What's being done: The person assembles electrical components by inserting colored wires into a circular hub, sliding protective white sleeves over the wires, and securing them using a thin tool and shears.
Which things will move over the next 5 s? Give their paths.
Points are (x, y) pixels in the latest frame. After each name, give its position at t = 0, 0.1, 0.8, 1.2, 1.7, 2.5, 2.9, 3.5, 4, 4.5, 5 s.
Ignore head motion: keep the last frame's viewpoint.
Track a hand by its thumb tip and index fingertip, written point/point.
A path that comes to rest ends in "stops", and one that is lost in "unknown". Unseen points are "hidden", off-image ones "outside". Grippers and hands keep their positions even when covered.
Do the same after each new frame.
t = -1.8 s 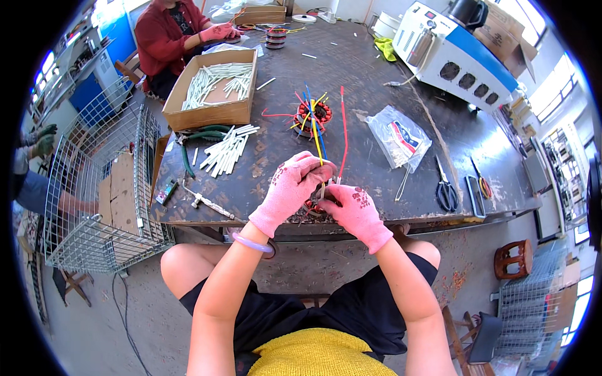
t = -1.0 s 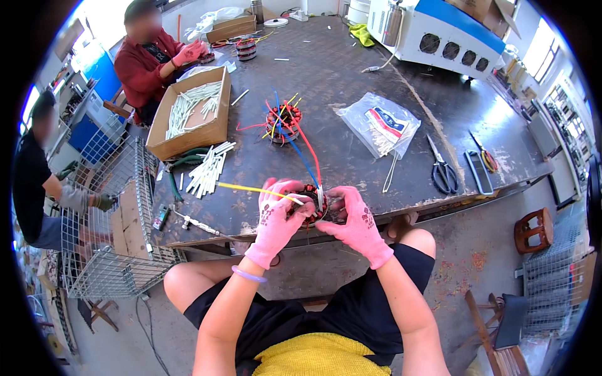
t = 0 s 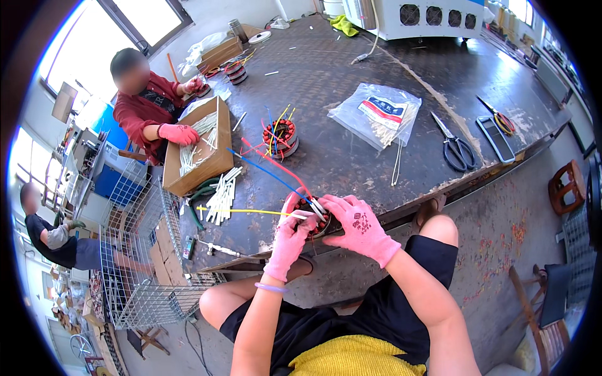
short white insulating sleeve: hidden hidden hidden hidden hidden hidden (212, 182) (202, 182) (333, 260) (323, 243) (311, 231)
left hand: (310, 220)/(316, 217) (309, 218)/(299, 194) (292, 199)/(298, 192) (302, 192)/(310, 191) (300, 196)/(306, 185) (230, 191)/(223, 183) (213, 185)/(212, 183) (206, 191)/(204, 175) (305, 253)/(299, 234) (308, 236)/(313, 219) (312, 229)/(311, 216)
right hand: (328, 240)/(323, 200) (327, 239)/(322, 198) (313, 221)/(312, 207) (315, 215)/(324, 208) (324, 223)/(322, 211) (327, 269)/(321, 262) (325, 272)/(320, 264) (310, 274)/(304, 263) (335, 269)/(328, 273) (325, 251)/(320, 259) (314, 235)/(322, 237)

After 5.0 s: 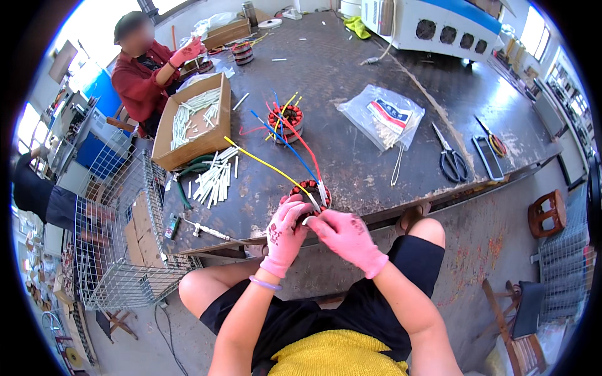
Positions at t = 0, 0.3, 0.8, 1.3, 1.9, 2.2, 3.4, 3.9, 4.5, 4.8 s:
copper-wound stator with red, yellow and blue wires: (310, 200) (311, 200) (302, 205) stops
left hand: (307, 218)/(309, 205) (311, 221)/(297, 190) (297, 221)/(300, 186) (301, 224)/(289, 194) (307, 231)/(299, 211) (304, 232)/(300, 215) (305, 232)/(299, 216) (302, 231)/(300, 218) (300, 231)/(298, 216) (304, 244)/(302, 230)
right hand: (311, 224)/(318, 228) (315, 221)/(313, 183) (301, 228)/(315, 201) (307, 205)/(305, 197) (316, 208)/(310, 206) (319, 214)/(309, 214) (308, 219)/(312, 212) (323, 213)/(319, 211) (322, 220)/(314, 208) (317, 222)/(312, 210)

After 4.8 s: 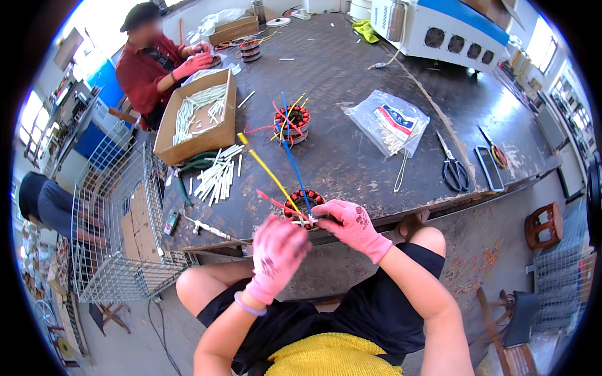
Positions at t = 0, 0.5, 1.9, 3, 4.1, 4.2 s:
left hand: (307, 246)/(306, 232) (295, 225)/(299, 216) (281, 222)/(282, 219) (297, 224)/(282, 207) (301, 234)/(301, 219) (300, 234)/(301, 220)
right hand: (320, 225)/(315, 212) (315, 223)/(311, 209) (304, 237)/(308, 226) (313, 224)/(310, 211) (314, 230)/(313, 217) (315, 230)/(314, 217)

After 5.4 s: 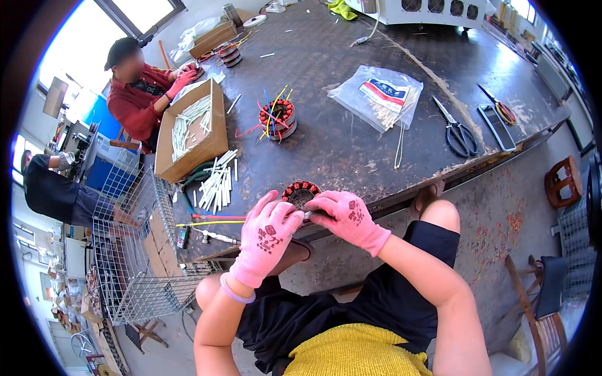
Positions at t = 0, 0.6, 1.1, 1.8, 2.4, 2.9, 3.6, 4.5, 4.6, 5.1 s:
white cable tie: (401, 149) (401, 149) (401, 149) (406, 165) (407, 186) (415, 170) (379, 207) (323, 240) (320, 235) (319, 223)
left hand: (295, 224)/(297, 216) (300, 225)/(303, 204) (302, 221)/(303, 210) (307, 222)/(307, 210) (308, 219)/(307, 210) (308, 219)/(307, 211) (308, 221)/(307, 211) (311, 220)/(309, 209) (311, 219)/(308, 210) (309, 222)/(314, 204)
right hand: (313, 220)/(311, 207) (315, 225)/(311, 217) (384, 174)/(383, 166) (409, 170)/(407, 161) (413, 207)/(414, 187) (404, 213)/(415, 196) (399, 232)/(397, 217) (342, 273)/(335, 261) (337, 266)/(330, 253) (323, 231)/(317, 223)

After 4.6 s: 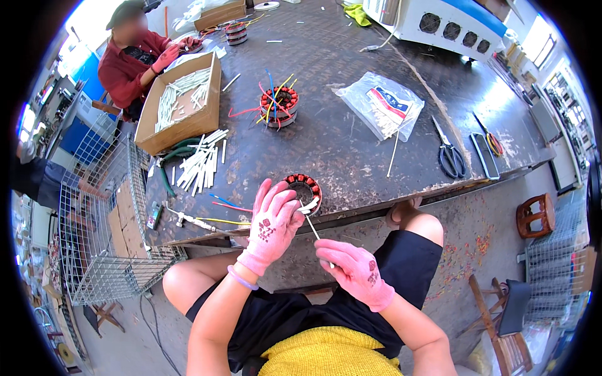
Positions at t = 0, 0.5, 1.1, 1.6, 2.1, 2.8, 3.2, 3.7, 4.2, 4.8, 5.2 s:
white cable tie: (315, 232) (312, 220) (307, 215) (308, 210) (305, 216) (319, 223) (294, 180) (307, 199) (312, 197) (326, 193) (328, 189)
white cable tie: (392, 155) (392, 155) (392, 155) (392, 155) (392, 155) (392, 155) (392, 155) (392, 155) (395, 164) (348, 238) (325, 242)
left hand: (298, 215)/(298, 204) (297, 217)/(305, 199) stops
right hand: (323, 266)/(319, 253) (311, 228)/(304, 220) (311, 223)/(307, 231) (308, 210)/(304, 223) (316, 203)/(312, 200) (314, 220)/(313, 216) (300, 185)/(296, 185) (388, 184)/(389, 165) (393, 205)/(392, 195) (351, 292)/(362, 280) (326, 294)/(335, 280)

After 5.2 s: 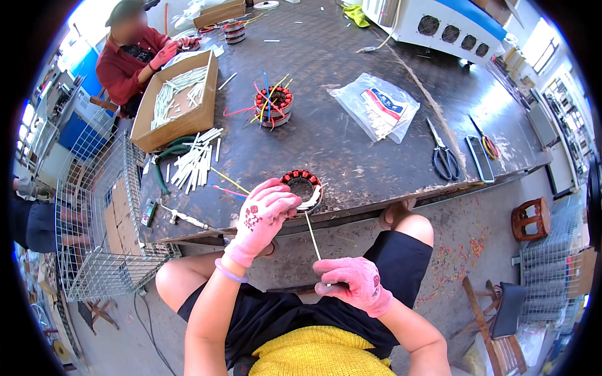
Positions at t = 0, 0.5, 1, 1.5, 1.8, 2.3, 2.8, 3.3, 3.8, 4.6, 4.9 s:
white cable tie: (318, 189) (321, 188) (320, 189) (324, 190) (326, 190) (327, 189) (328, 189) (327, 190) (320, 188) (316, 174) hidden
white cable tie: (314, 242) (312, 242) (300, 202) (304, 212) (305, 213) (305, 211) (305, 213) (305, 212) (307, 211) (309, 219) (316, 207)
left hand: (289, 210)/(297, 202) (288, 209)/(296, 202) (293, 210)/(292, 197) (294, 214)/(305, 199) (296, 214)/(307, 200) (295, 213)/(306, 201) (295, 213)/(305, 201) (294, 213)/(305, 201) (300, 211)/(305, 201) (299, 210)/(304, 191) (297, 215)/(306, 201)
right hand: (315, 294)/(325, 280) (311, 290)/(320, 278) (308, 238)/(304, 227) (307, 221)/(300, 220) (305, 221)/(299, 223) (305, 218)/(299, 223) (305, 221)/(300, 222) (305, 215)/(301, 224) (309, 214)/(311, 209) (306, 213)/(303, 206) (305, 206)/(304, 203)

